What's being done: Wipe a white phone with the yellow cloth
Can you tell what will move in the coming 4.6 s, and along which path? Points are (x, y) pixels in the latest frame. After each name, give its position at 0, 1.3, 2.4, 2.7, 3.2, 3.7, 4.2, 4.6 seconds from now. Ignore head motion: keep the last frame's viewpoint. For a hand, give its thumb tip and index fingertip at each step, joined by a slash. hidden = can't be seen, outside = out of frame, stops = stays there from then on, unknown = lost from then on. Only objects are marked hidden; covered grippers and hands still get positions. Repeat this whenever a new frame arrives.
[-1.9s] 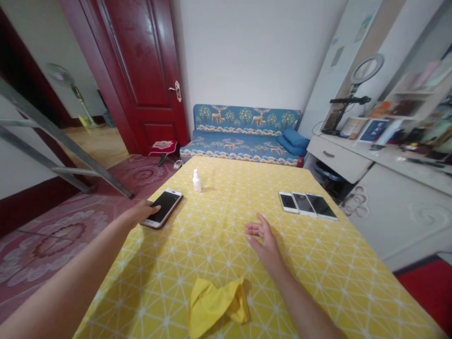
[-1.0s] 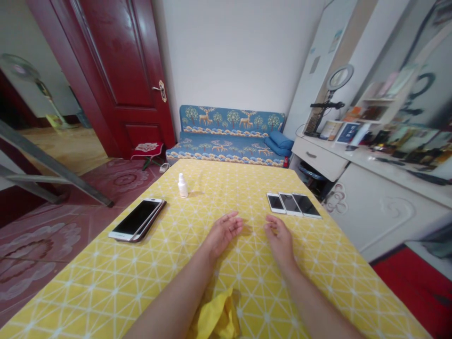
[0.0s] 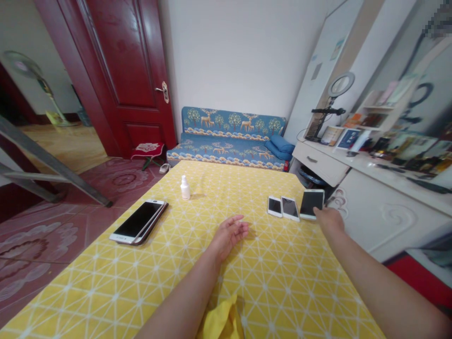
small white phone: (275, 206) (275, 206) (273, 205) (271, 205) (245, 220) (244, 219) (241, 227) (241, 228)
medium white phone: (290, 208) (290, 203) (241, 220) (241, 221) (237, 221) (241, 213) stops
large white phone: (311, 203) (241, 222) (237, 223) (238, 223) (233, 221) (238, 213) (243, 210) (243, 210)
left hand: (243, 223)/(242, 218) (238, 219)/(242, 216) (244, 224)/(242, 219) (244, 224)/(242, 219) (241, 221)/(243, 219) (248, 232)/(244, 213) (245, 234)/(244, 213) (244, 234)/(243, 215)
right hand: (311, 205)/(312, 209) (288, 206)/(291, 210) (265, 205)/(277, 205) (268, 207)/(276, 206) (249, 217)/(249, 220) (246, 220)/(249, 210) (235, 231)/(248, 208) (236, 232)/(247, 209)

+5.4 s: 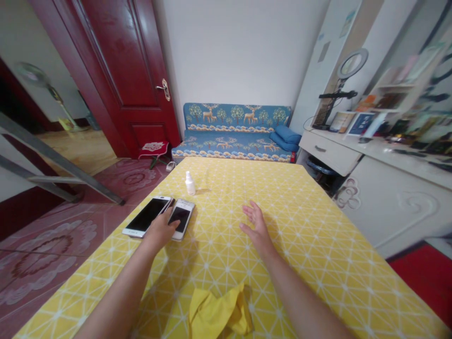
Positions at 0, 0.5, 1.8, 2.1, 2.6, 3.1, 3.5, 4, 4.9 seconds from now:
yellow cloth: (219, 312) (219, 312) (219, 312) (219, 312) (219, 312) (219, 312) (229, 237) (248, 219) (217, 229)
small white phone: (180, 220) (182, 216) (173, 219) (173, 219) (182, 219) (203, 225) (204, 224) (215, 223) (230, 228)
left hand: (178, 221)/(176, 211) (187, 224)/(192, 209) (158, 216)/(146, 212) (161, 215)/(153, 209) (199, 231)/(197, 215) (203, 233)/(203, 213) (202, 233)/(200, 214) (215, 237)/(209, 228) unknown
right hand: (241, 223)/(250, 202) (242, 223)/(249, 204) (242, 223)/(247, 206) (241, 223)/(246, 207) (241, 223)/(246, 207) (222, 305)/(214, 284) (234, 229)/(235, 226) (253, 213)/(254, 213) (229, 234)/(221, 233)

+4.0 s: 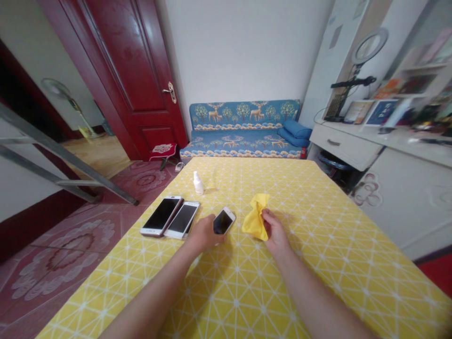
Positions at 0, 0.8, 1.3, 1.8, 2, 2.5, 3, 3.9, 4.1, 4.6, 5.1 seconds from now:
yellow cloth: (256, 218) (228, 232) (249, 213) (234, 225) (251, 214) (232, 231) (232, 227) (228, 233) (220, 238) (236, 234) (229, 264)
small white phone: (223, 222) (239, 227) (250, 231) (250, 233) (249, 234) (230, 214) (229, 215) (227, 216) (223, 219) (235, 216) (238, 216)
right hand: (262, 212)/(263, 212) (237, 233)/(230, 232) (259, 213)/(254, 208) (246, 225)/(235, 222) (260, 213)/(254, 207) (245, 229)/(235, 225) (247, 226)/(238, 224) (241, 231)/(234, 232) (230, 238)/(221, 241) (247, 226)/(239, 224) (239, 227)/(246, 208)

